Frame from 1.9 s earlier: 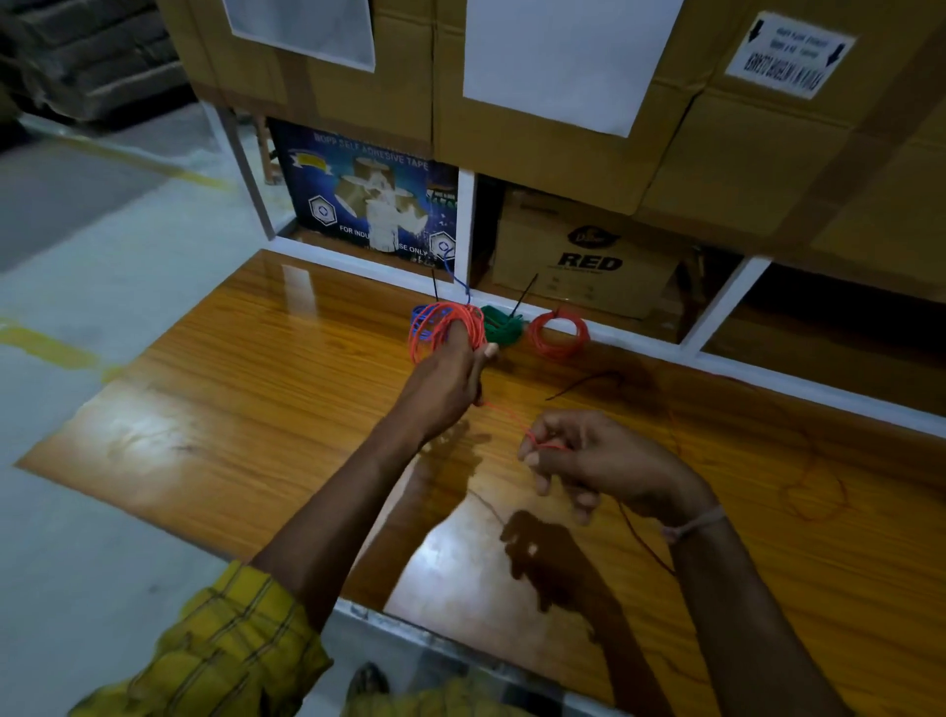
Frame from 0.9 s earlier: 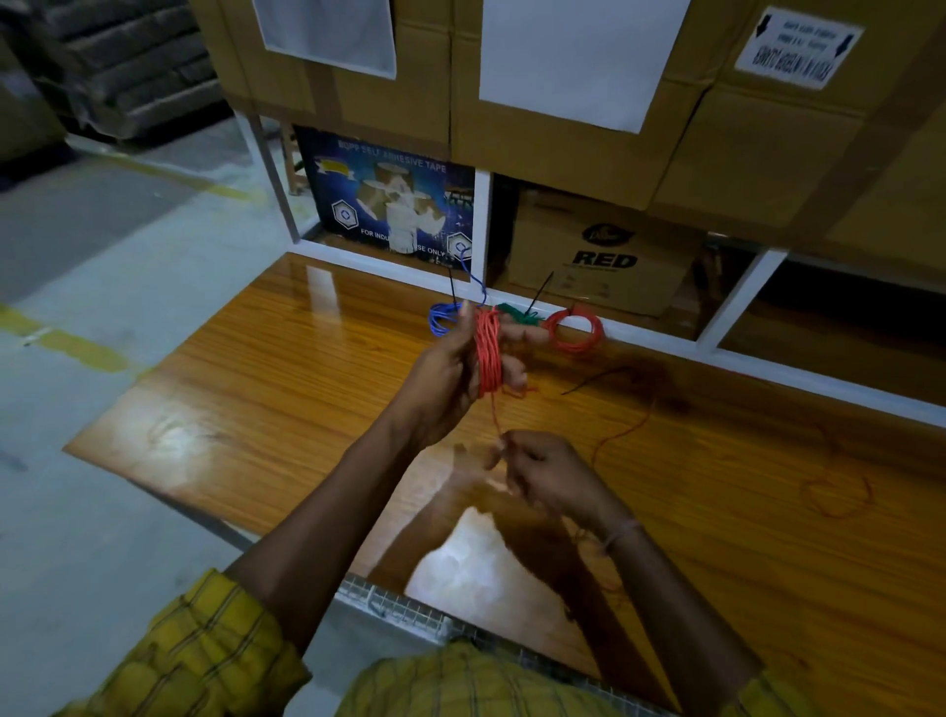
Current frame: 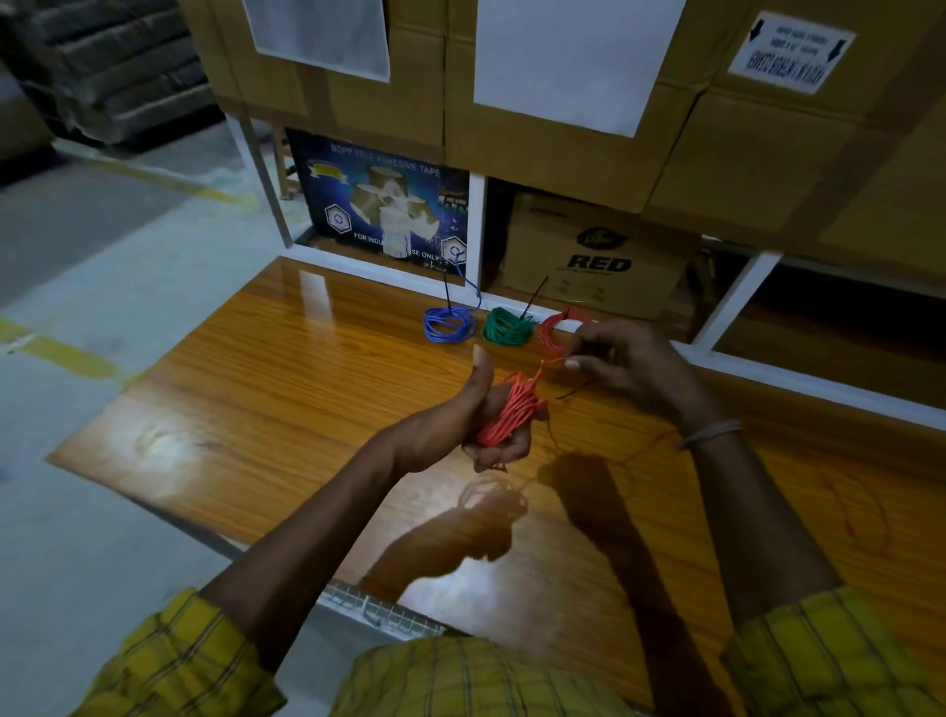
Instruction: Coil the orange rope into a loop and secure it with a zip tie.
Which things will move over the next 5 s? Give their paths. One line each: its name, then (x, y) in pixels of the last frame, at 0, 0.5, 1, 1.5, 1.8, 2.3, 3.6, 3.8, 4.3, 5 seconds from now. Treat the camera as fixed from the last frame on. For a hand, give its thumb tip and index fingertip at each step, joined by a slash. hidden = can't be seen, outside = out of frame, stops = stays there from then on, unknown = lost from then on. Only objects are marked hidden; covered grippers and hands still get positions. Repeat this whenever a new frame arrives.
orange rope: (510, 411) (474, 353) (453, 311) (439, 322) (486, 366) (503, 375) (493, 358) (476, 363) (492, 418) (453, 361)
left hand: (490, 351)/(543, 420) (460, 319)/(504, 337) (440, 277)/(475, 282) (463, 318)/(481, 339) (483, 343)/(508, 394) (468, 324)/(543, 368) (411, 308)/(538, 346) (434, 319)/(529, 361) (468, 374)/(522, 436) (430, 322)/(492, 386)
right hand: (573, 362)/(571, 362) (570, 386)/(570, 339) (485, 472)/(458, 456) (477, 455)/(463, 461) (547, 341)/(542, 364) (524, 421)/(512, 442) (496, 466)/(481, 485) (496, 490)/(496, 502) (587, 341)/(580, 359) (464, 490)/(451, 484)

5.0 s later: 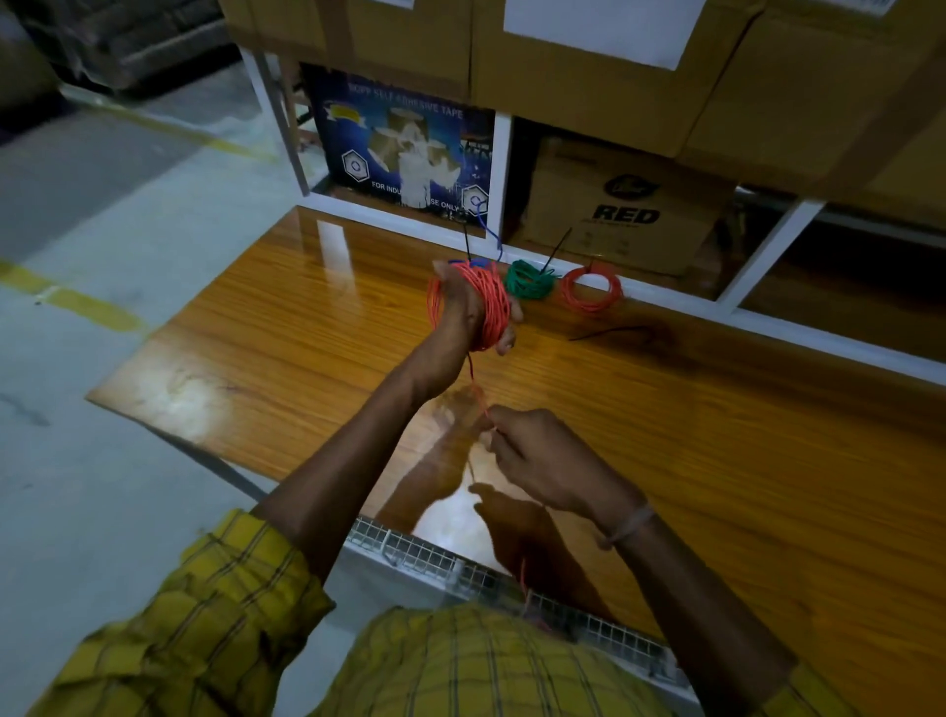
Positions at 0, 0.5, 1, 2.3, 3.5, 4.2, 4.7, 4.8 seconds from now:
orange rope: (479, 306) (518, 355) (514, 285) (516, 315) (576, 384) (580, 406) (582, 436) (588, 441)
black zip tie: (612, 330) (612, 330) (612, 330) (612, 330) (612, 330) (598, 332) (636, 351) (649, 362)
left hand: (459, 262)/(517, 333) (506, 302)/(536, 381) (421, 219)/(549, 263) (517, 252)/(516, 296) (560, 337)/(552, 353) (569, 355)/(562, 366) (570, 384)/(564, 394) (576, 388)/(569, 398)
right hand: (487, 432)/(474, 427) (615, 294)/(604, 292) (532, 384)/(504, 370) (555, 297)/(560, 303) (601, 361)/(593, 355) (627, 324)/(612, 321) (646, 353)/(639, 355) (654, 358)/(646, 347)

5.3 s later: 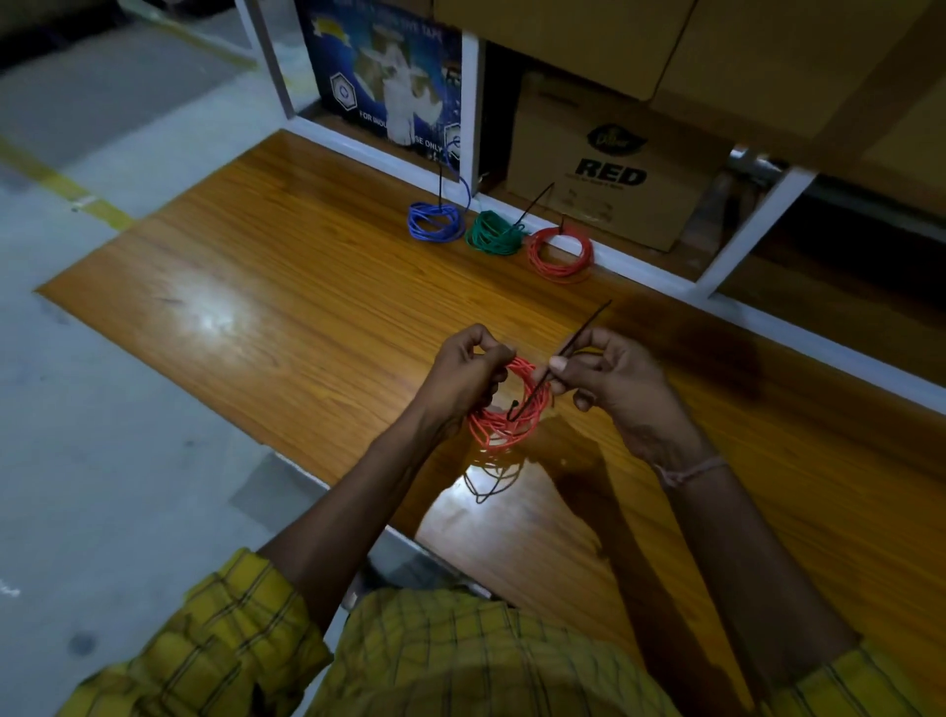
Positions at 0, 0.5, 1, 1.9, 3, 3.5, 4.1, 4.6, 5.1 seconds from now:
orange rope: (510, 405) (518, 392) (523, 390) (531, 407) (529, 392) (522, 401) (534, 399) (535, 397) (539, 391)
black zip tie: (559, 359) (537, 368) (540, 350) (573, 331) (566, 343) (539, 367) (586, 336) (588, 334) (592, 330)
left hand: (509, 349)/(495, 357) (511, 346)/(501, 348) (519, 351)/(516, 356) (533, 345)/(536, 354) (530, 337)/(516, 303) (522, 355)/(534, 355) (529, 347)/(541, 337) (532, 346)/(542, 335) (542, 337)/(539, 325)
right hand: (553, 365)/(560, 359) (547, 372)/(548, 377) (553, 365)/(551, 363) (573, 340)/(564, 339) (557, 359)/(568, 355) (555, 376)/(552, 372) (583, 343)/(586, 337) (581, 345)/(588, 335) (588, 341)/(589, 330)

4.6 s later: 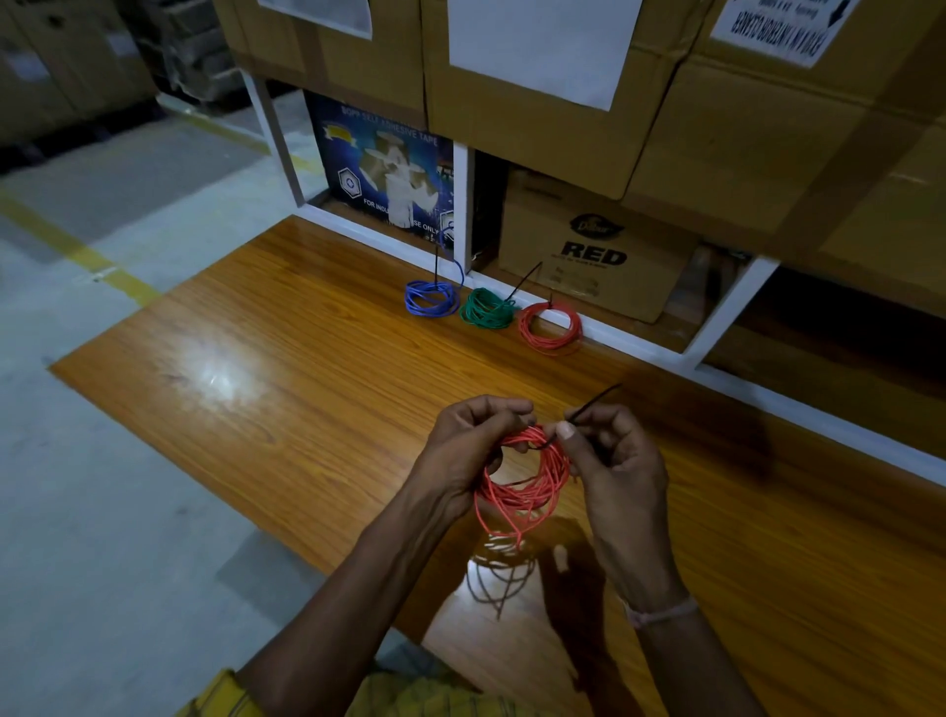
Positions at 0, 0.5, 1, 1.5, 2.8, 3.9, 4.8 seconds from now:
black zip tie: (569, 420) (573, 416) (570, 409) (564, 407) (557, 410) (563, 431) (549, 402)
left hand: (519, 427)/(528, 416) (528, 419)/(525, 406) (532, 411)/(535, 405) (532, 404)/(537, 406) (539, 409)/(544, 409) (544, 421)/(549, 425) (527, 398)/(524, 408)
right hand: (564, 430)/(569, 420) (570, 426)/(571, 415) (577, 418)/(562, 428) (575, 413)/(570, 441) (569, 411)/(560, 439) (557, 397)/(559, 393) (571, 371)/(571, 374)

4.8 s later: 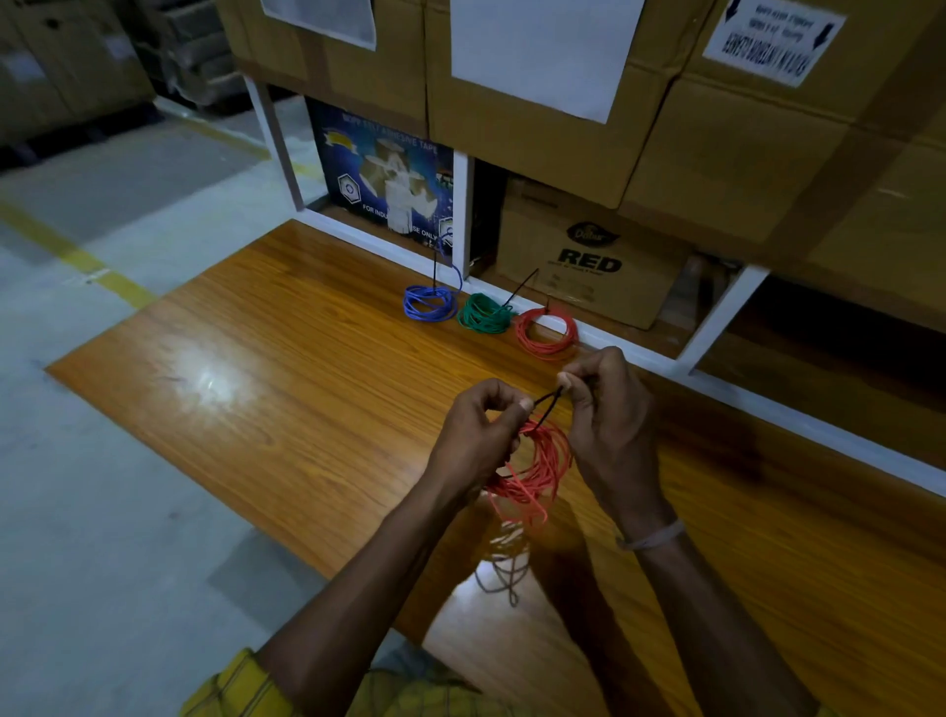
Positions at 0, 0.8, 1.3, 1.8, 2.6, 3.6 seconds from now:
orange rope: (531, 469) (540, 463) (534, 451) (524, 458) (525, 423) (497, 379)
black zip tie: (547, 404) (569, 396) (554, 394) (563, 393) (529, 377) (494, 337)
left hand: (526, 400)/(523, 410) (547, 390)/(548, 386) (556, 394)/(545, 400) (542, 418)/(528, 419) (520, 392)/(523, 389) (474, 384)/(482, 358)
right hand: (569, 373)/(569, 377) (578, 362)/(581, 366) (573, 365)/(575, 372) (598, 332)/(591, 340) (544, 415)/(545, 405) (514, 415)/(521, 361)

